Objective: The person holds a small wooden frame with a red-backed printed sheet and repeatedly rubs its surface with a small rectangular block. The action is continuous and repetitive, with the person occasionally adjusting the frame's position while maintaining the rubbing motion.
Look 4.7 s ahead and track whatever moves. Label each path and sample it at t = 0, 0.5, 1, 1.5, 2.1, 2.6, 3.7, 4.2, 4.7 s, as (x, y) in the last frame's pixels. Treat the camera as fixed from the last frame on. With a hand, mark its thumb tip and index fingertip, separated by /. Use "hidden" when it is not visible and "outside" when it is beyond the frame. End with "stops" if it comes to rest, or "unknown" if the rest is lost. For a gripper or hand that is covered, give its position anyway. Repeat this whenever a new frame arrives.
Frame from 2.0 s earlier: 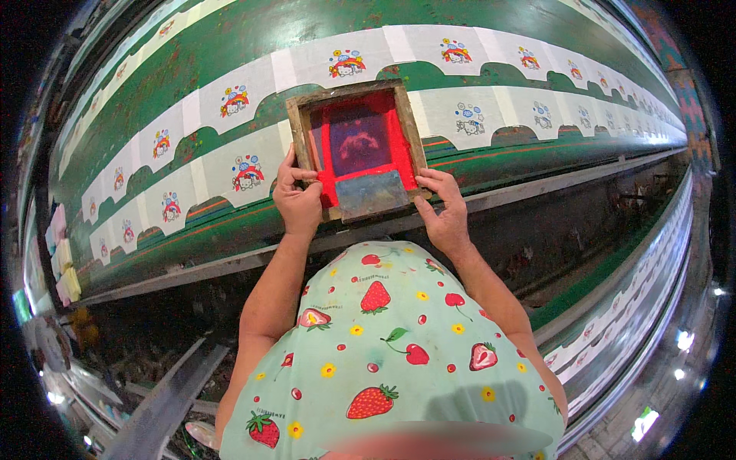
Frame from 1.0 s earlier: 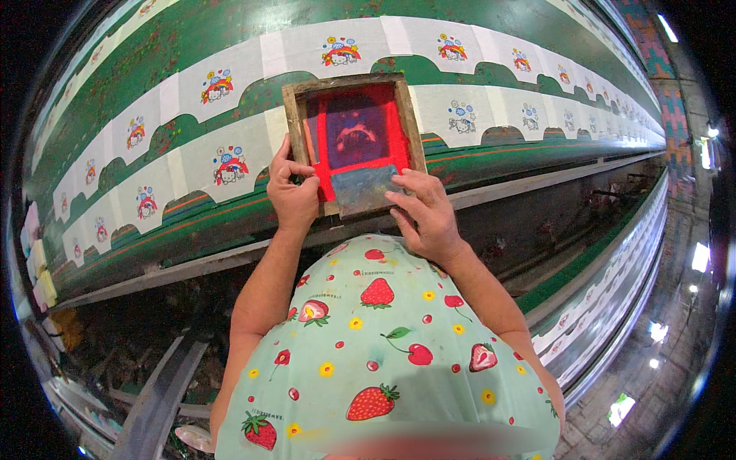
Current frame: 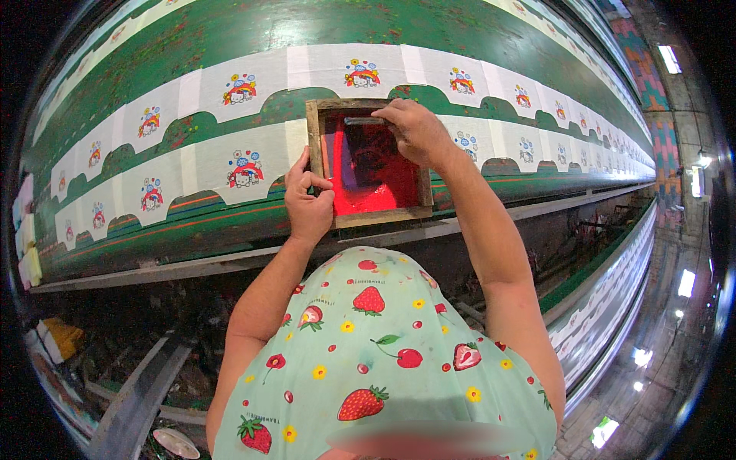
wooden screen printing frame: (368, 161) (368, 161) (370, 157) (454, 151) (463, 154) (454, 155) (464, 154) (460, 155) (493, 154)
blue-gray rectangular squeegee: (368, 121) (369, 198) (438, 192) (438, 192) (438, 192) (428, 201) (434, 138) (422, 200) (431, 198)
left hand: (326, 189)/(326, 190) (325, 190)/(326, 191) (320, 187)/(322, 187) (409, 171)/(412, 169) (415, 173)/(419, 171) (417, 176)/(421, 175) (429, 179)/(431, 178) (425, 178)/(428, 178) (458, 172)/(462, 173)
right hand: (395, 130)/(377, 116) (390, 207)/(374, 190) (410, 217)/(415, 197) (483, 205)/(492, 188) (495, 207)/(501, 190) (478, 218)/(481, 202) (485, 152)/(472, 137) (481, 214)/(472, 198) (516, 202)/(523, 186)

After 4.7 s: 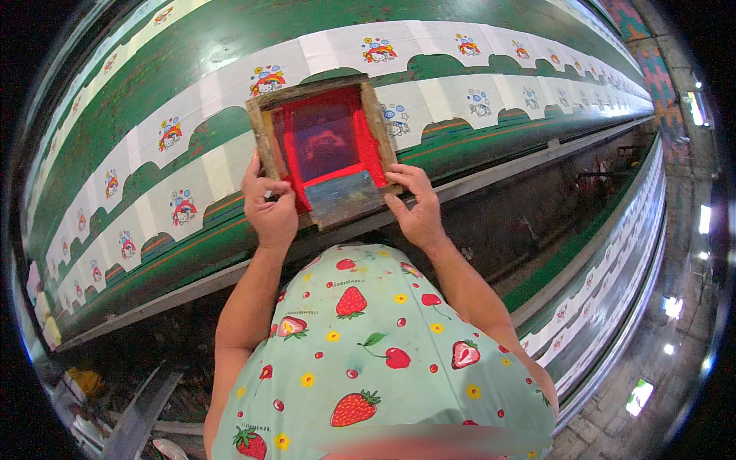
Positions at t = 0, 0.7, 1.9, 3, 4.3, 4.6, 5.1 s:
wooden screen printing frame: (324, 148) (391, 132) (388, 133) (392, 123) (445, 114) (473, 112) (477, 113)
blue-gray rectangular squeegee: (344, 199) (344, 199) (378, 193) (384, 145) (482, 152) stops
left hand: (286, 188)/(284, 189) (347, 167)/(348, 166) (351, 168)/(350, 168) (358, 159)/(356, 157) (405, 146)/(408, 143) (440, 139)/(443, 136) (438, 139)/(441, 138)
right hand: (387, 198)/(389, 174) (449, 181)/(451, 161) (426, 184)/(414, 171) (421, 156)/(400, 147) (492, 167)/(494, 148) (516, 161)/(517, 142) (521, 160)/(524, 144)

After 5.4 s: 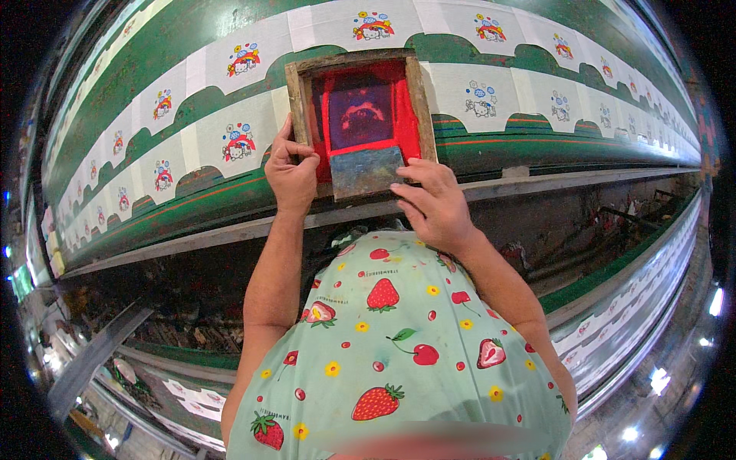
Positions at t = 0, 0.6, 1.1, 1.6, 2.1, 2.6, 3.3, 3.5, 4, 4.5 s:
wooden screen printing frame: (362, 121) (363, 121) (366, 122) (366, 123) (385, 113) (475, 110) (472, 112) (472, 112) (476, 112) (479, 112)
blue-gray rectangular squeegee: (368, 172) (368, 155) (359, 96) (368, 176) (394, 172) (394, 172) (481, 162) (483, 156) (527, 111) (516, 88)
left hand: (311, 154)/(309, 155) (315, 153)/(314, 151) (313, 151)/(313, 146) (321, 151)/(318, 136) (331, 148)/(331, 143) (426, 136)/(429, 131) (430, 138)/(432, 136) (431, 138)/(433, 136) (432, 131)/(436, 120) (437, 135)/(444, 128)
right hand: (404, 206)/(396, 188) (397, 150)/(381, 142) (393, 102)/(370, 89) (388, 190)/(373, 175) (445, 182)/(451, 160) (520, 176)/(525, 158) (502, 182)/(497, 163) (499, 175)/(493, 155) (521, 134)/(529, 115) (512, 107)/(520, 96)

